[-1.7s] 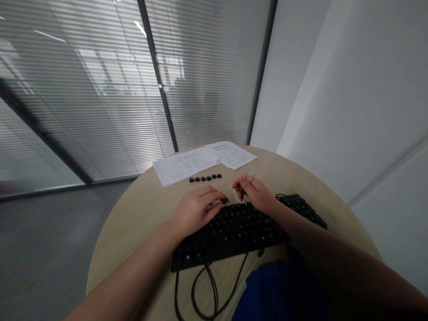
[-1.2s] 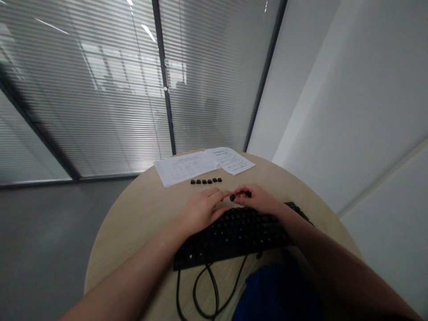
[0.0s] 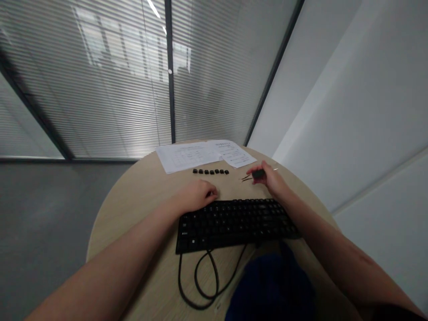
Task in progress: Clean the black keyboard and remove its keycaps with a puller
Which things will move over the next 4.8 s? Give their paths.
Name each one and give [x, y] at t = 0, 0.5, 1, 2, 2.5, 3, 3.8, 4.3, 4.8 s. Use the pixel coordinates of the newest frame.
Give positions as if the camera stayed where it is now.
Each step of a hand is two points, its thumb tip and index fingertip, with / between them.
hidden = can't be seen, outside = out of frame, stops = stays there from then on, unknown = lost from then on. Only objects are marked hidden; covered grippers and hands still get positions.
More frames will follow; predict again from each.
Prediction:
wire keycap puller: [258, 175] [248, 187] [244, 191] [246, 191] [248, 188] [254, 190] hidden hidden [263, 176]
black keycap: hidden hidden hidden hidden [234, 198] [236, 194] [235, 170] [231, 172] [231, 171]
left hand: [215, 196]/[215, 200] [218, 200]/[214, 204] [219, 201]/[214, 207] [217, 202]/[218, 199] [233, 202]/[235, 197] [233, 197]/[236, 193] [224, 192]/[218, 197] [222, 190]/[214, 198] [222, 197]/[219, 201]
right hand: [260, 160]/[247, 173] [246, 182]/[244, 188] [241, 184]/[242, 193] [244, 185]/[244, 192] [250, 180]/[245, 189] [252, 178]/[249, 191] [235, 172]/[233, 171] [231, 174]/[229, 172] [266, 163]/[254, 173]

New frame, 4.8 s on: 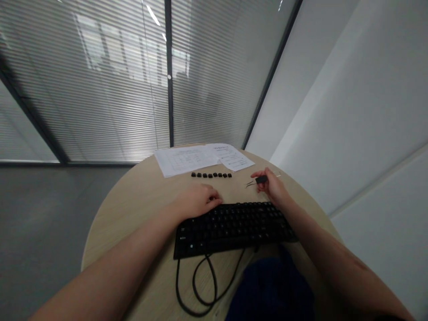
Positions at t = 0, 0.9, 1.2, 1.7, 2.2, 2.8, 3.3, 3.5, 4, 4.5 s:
wire keycap puller: [261, 179] [249, 195] [247, 195] [247, 196] [252, 192] [258, 193] [254, 204] [253, 203] hidden hidden
black keycap: hidden hidden hidden hidden [243, 201] [236, 199] [240, 205] [239, 206] [236, 175] [233, 175]
left hand: [221, 201]/[217, 204] [225, 218]/[228, 208] [226, 219]/[228, 210] [225, 218]/[228, 208] [228, 207]/[230, 196] [230, 203]/[234, 200] [234, 209]/[239, 204] [235, 210]/[242, 205] [214, 189]/[213, 191] [214, 189]/[212, 193]
right hand: [264, 167]/[252, 177] [245, 190]/[246, 197] [242, 192]/[244, 198] [240, 198]/[242, 203] [251, 183]/[249, 192] [257, 179]/[252, 194] [240, 210]/[236, 208] [240, 212]/[235, 207] [237, 177]/[236, 175] [237, 176]/[237, 172]

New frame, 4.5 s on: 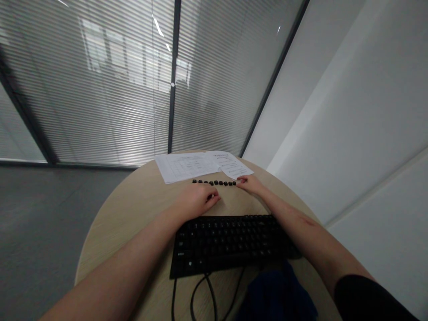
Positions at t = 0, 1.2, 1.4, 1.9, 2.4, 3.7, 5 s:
wire keycap puller: hidden [256, 204] [255, 205] [257, 205] [263, 204] [256, 190] [270, 200]
black keycap: hidden hidden hidden hidden [258, 212] [248, 190] [245, 183]
left hand: [218, 197]/[215, 201] [220, 215]/[214, 220] [220, 215]/[215, 219] [220, 216]/[214, 220] [241, 218]/[245, 209] [228, 211]/[226, 213] [221, 215]/[217, 216]
right hand: [238, 184]/[237, 181] [253, 198]/[254, 206] [252, 201]/[253, 209] [251, 205]/[253, 211] [267, 192]/[259, 202] [246, 192]/[244, 191] [271, 198]/[265, 199]

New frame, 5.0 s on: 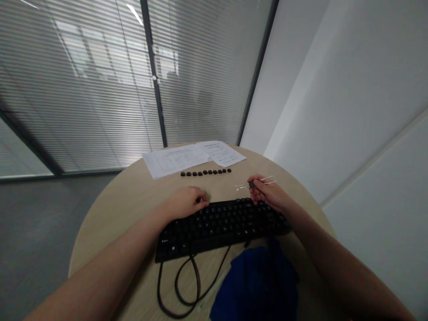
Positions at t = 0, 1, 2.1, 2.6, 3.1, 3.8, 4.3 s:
wire keycap puller: [253, 184] [246, 190] [246, 193] [252, 187] [245, 196] [247, 205] [249, 178]
black keycap: hidden hidden hidden [241, 194] [230, 208] [231, 209] [237, 180]
left hand: [206, 204]/[205, 205] [206, 204]/[204, 207] [206, 204]/[204, 207] [206, 204]/[205, 204] [228, 214]/[230, 210] [227, 212]/[231, 207] [216, 200]/[212, 202]
right hand: [253, 182]/[249, 183] [241, 191]/[242, 195] [240, 195]/[242, 198] [251, 179]/[251, 187] [243, 189]/[242, 196] [231, 210]/[229, 210] [239, 183]/[239, 181]

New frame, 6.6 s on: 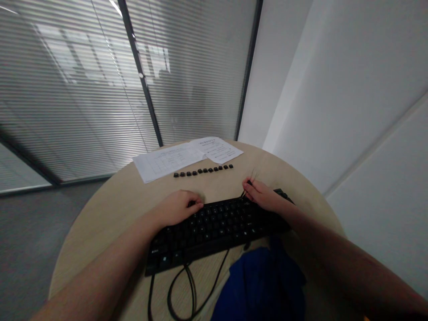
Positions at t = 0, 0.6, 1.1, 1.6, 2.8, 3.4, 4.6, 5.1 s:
wire keycap puller: [249, 185] [255, 183] [243, 193] [254, 198] hidden [268, 163] [255, 185] [254, 182]
black keycap: hidden [243, 191] [229, 205] [223, 208] [238, 164] hidden hidden hidden
left hand: [201, 205]/[199, 210] [201, 205]/[199, 210] [226, 216]/[231, 209] [223, 213]/[226, 207] [202, 205]/[203, 201] [198, 198]/[193, 204] [193, 196]/[180, 205] [191, 196]/[177, 205]
right hand: [241, 184]/[245, 191] [251, 177]/[253, 184] [243, 183]/[241, 193] [249, 182]/[248, 204] [237, 169]/[236, 166] [268, 148]/[255, 160] [252, 180]/[253, 187] [249, 182]/[250, 188]

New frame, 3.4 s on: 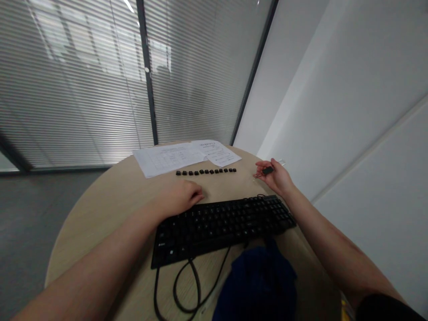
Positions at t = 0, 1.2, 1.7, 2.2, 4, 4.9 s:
wire keycap puller: [267, 170] [255, 190] [254, 187] [253, 187] [262, 186] [267, 191]
black keycap: hidden hidden hidden hidden [249, 192] [238, 207]
left hand: [203, 197]/[197, 203] [198, 194]/[183, 202] [194, 195]/[180, 203] [195, 197]/[183, 205] [198, 198]/[186, 204] [236, 211]/[239, 207]
right hand: [269, 157]/[256, 167] [253, 185]/[253, 191] [249, 186]/[250, 193] [249, 188]/[249, 193] [260, 180]/[257, 187] [268, 181]/[259, 193]

